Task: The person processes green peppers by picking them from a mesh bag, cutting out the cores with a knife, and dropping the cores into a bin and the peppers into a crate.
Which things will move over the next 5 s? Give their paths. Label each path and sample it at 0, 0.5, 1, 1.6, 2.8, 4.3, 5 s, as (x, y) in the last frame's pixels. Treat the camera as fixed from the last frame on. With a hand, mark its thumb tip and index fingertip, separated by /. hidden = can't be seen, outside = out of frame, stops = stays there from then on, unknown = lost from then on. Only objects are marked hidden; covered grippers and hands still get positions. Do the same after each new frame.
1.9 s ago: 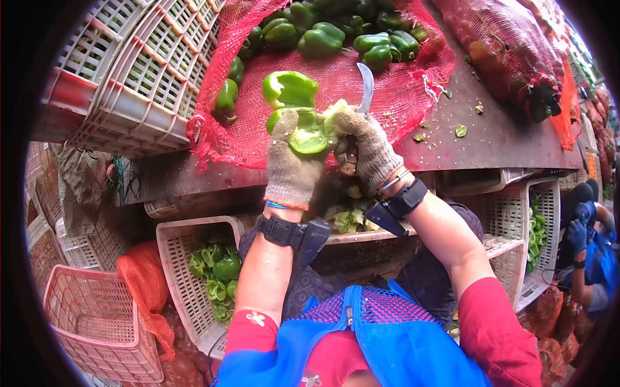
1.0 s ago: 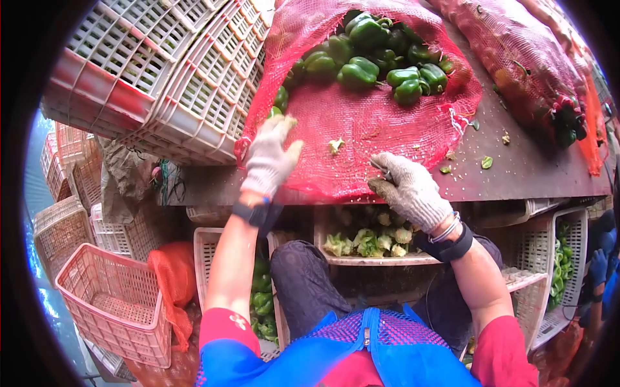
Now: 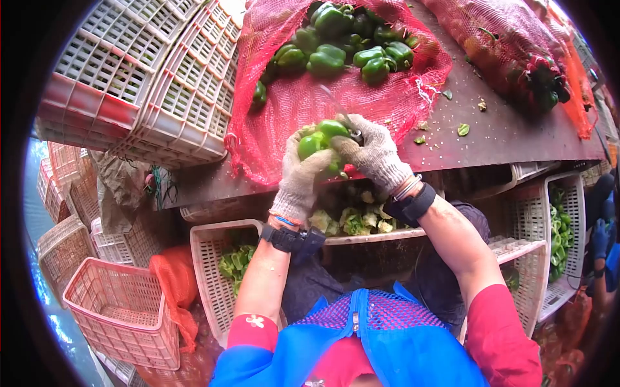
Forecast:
curved knife: (341, 111) (346, 128) (368, 130) (347, 106) (373, 105) hidden (417, 93)
green pepper: (323, 143) (312, 138) (313, 142) (292, 123) (297, 133) hidden hidden
green pepper: (373, 65) (373, 65) (373, 65) (373, 65) (373, 65) (373, 65) (356, 59)
left hand: (326, 152)/(313, 128) (314, 154)/(301, 131) (314, 157)/(313, 140) (315, 143)/(318, 131) (295, 139)/(302, 136) (222, 234)/(217, 224) (364, 70)/(339, 48)
right hand: (332, 140)/(339, 122) (326, 144)/(330, 150) (346, 142)/(340, 146) (324, 133)/(329, 129) (353, 120)/(350, 133) (300, 139)/(308, 134) (392, 104)/(394, 109)

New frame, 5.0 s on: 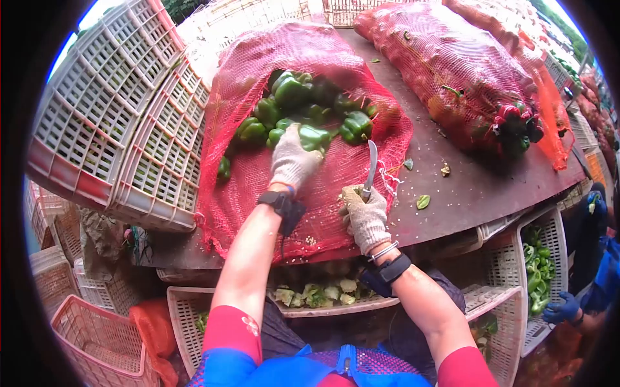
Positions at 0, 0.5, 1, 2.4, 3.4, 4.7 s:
curved knife: (371, 174) (316, 218) (294, 236) (302, 180) (279, 188) (289, 211)
green pepper: (312, 138) (270, 230) (273, 235) (278, 222) (270, 231) (220, 250)
left hand: (319, 151)/(296, 126) (266, 242)/(266, 214) (284, 251)/(255, 220) (284, 251)/(272, 241) (274, 227)/(248, 209) (207, 247)/(221, 233)
right hand: (344, 189)/(347, 193) (307, 244)/(318, 239) (293, 262)/(303, 254) (292, 208)/(297, 204) (279, 224)/(286, 215) (285, 238)/(284, 240)

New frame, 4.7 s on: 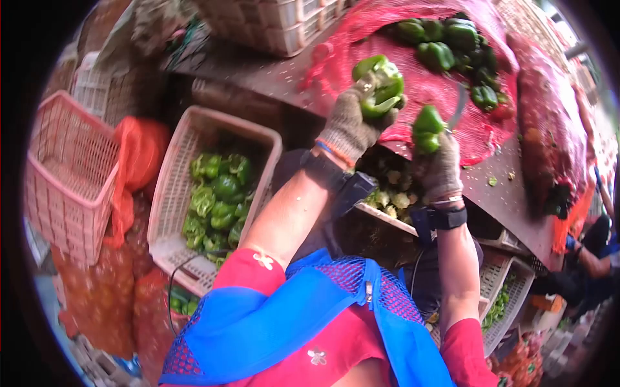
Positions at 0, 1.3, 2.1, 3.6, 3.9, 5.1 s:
curved knife: (457, 111) (413, 179) (500, 149) (416, 144) (427, 111) (418, 96)
green pepper: (379, 87) (246, 173) hidden hidden hidden hidden
green pepper: (435, 56) (435, 56) (444, 58) (403, 103) (406, 104) (391, 110)
left hand: (364, 75)/(380, 76) (261, 171)/(255, 142) (450, 65)/(431, 43) (399, 117)/(392, 85) (400, 124)/(393, 97) (397, 125)/(380, 94)
right hand: (433, 126)/(425, 126) (394, 189)/(408, 175) (482, 155)/(484, 149) (411, 168)/(419, 167) (402, 107)/(424, 113) (401, 119)/(404, 118)

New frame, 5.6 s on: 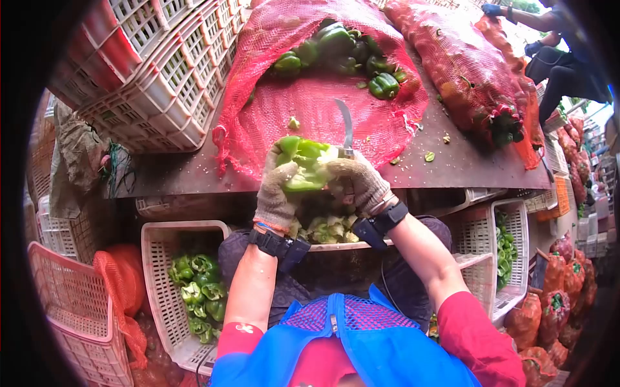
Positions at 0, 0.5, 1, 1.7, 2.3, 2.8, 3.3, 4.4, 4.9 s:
curved knife: (348, 132) (339, 172) (376, 140) (369, 127) (353, 148) (339, 174) (370, 166) (333, 155) (349, 177)
green pepper: (305, 163) (179, 233) hidden hidden hidden hidden hidden hidden hidden
green pepper: (287, 65) (287, 65) (287, 65) (286, 102) (328, 160) (326, 163) (326, 160) (326, 161) (314, 182)
left hand: (293, 167)/(292, 138) (167, 241)/(170, 204) (282, 100)/(280, 72) (289, 119)/(282, 81) (330, 166)/(322, 142) (313, 155)/(307, 148) (316, 152)/(307, 148) (316, 165)/(316, 157) (312, 169)/(313, 155)
right hand: (327, 159)/(324, 157) (329, 211)/(331, 202) (363, 162)/(367, 158) (352, 147)/(356, 146) (334, 167)/(340, 162) (338, 195)/(349, 188) (356, 186)/(367, 182) (322, 185)/(328, 178) (348, 204)/(353, 199)

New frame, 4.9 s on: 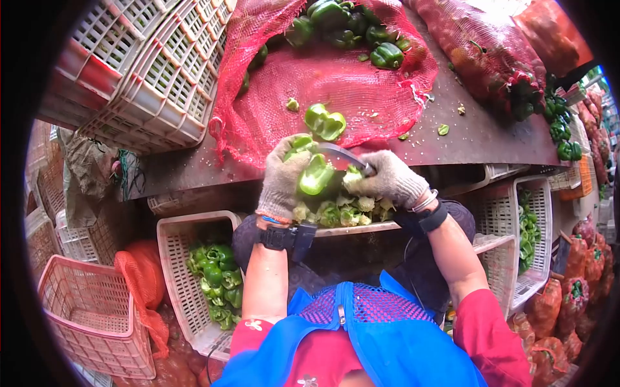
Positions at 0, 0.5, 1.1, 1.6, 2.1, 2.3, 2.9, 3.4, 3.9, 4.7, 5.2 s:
curved knife: (349, 158) (340, 105) (359, 127) (387, 114) (367, 111) (369, 112) (331, 149) (329, 146) (353, 130) (351, 87) (321, 124)
green pepper: (312, 166) (312, 139) hidden hidden hidden hidden hidden hidden hidden hidden hidden
green pepper: (243, 83) (243, 83) (243, 83) (233, 77) (261, 83) (290, 109) (310, 141) (317, 138) (319, 138) (303, 129) (312, 157)
left hand: (307, 152)/(309, 138) (310, 137)/(309, 119) (204, 214)/(199, 200) (235, 87)/(226, 68) (265, 104)/(262, 71) (289, 130)/(293, 90) (323, 156)/(288, 126) (325, 157)/(294, 128) (326, 153)/(303, 126) (295, 149)/(274, 139) (322, 174)/(298, 143)
right hand: (348, 188)/(355, 182) (323, 130)/(323, 119) (337, 160)/(335, 154) (364, 140)/(362, 136) (355, 138)/(358, 136) (358, 139)/(363, 135) (331, 171)/(338, 162) (335, 169)/(345, 161) (336, 158)/(357, 149) (325, 97)/(321, 105) (310, 159)/(314, 154)

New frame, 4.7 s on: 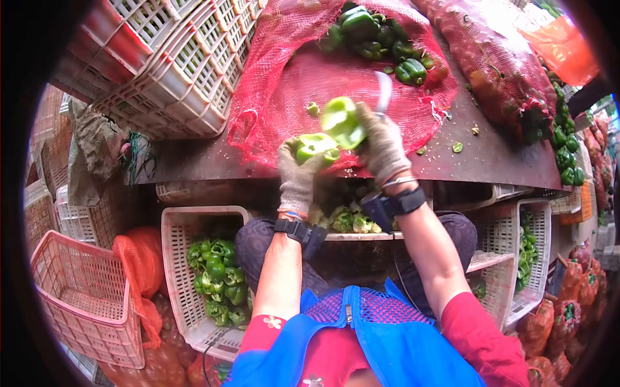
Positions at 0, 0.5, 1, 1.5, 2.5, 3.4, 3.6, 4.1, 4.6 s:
curved knife: (384, 99) (349, 131) (370, 123) (361, 157) (429, 115) (372, 132) (413, 132) (499, 285) (509, 299)
green pepper: (330, 134) (326, 164) (337, 156) hidden hidden hidden hidden hidden hidden
large green pepper: (357, 23) (357, 23) (357, 23) (357, 23) (354, 62) (336, 146) (357, 142) (499, 268) (518, 228)
left hand: (320, 152)/(300, 140) (347, 179)/(326, 147) (334, 151)/(331, 136) (221, 217)/(204, 192) (342, 87)/(346, 65) (355, 163)/(321, 120) (366, 156)/(358, 120) (505, 284)/(507, 245) (530, 251)/(529, 209)
right hand: (358, 105)/(353, 112) (336, 163)/(338, 159) (357, 149)/(361, 150) (361, 186)/(368, 171) (410, 131)/(414, 130) (354, 153)/(357, 153) (395, 158)/(391, 156) (499, 300)/(514, 289) (494, 307)/(502, 303)

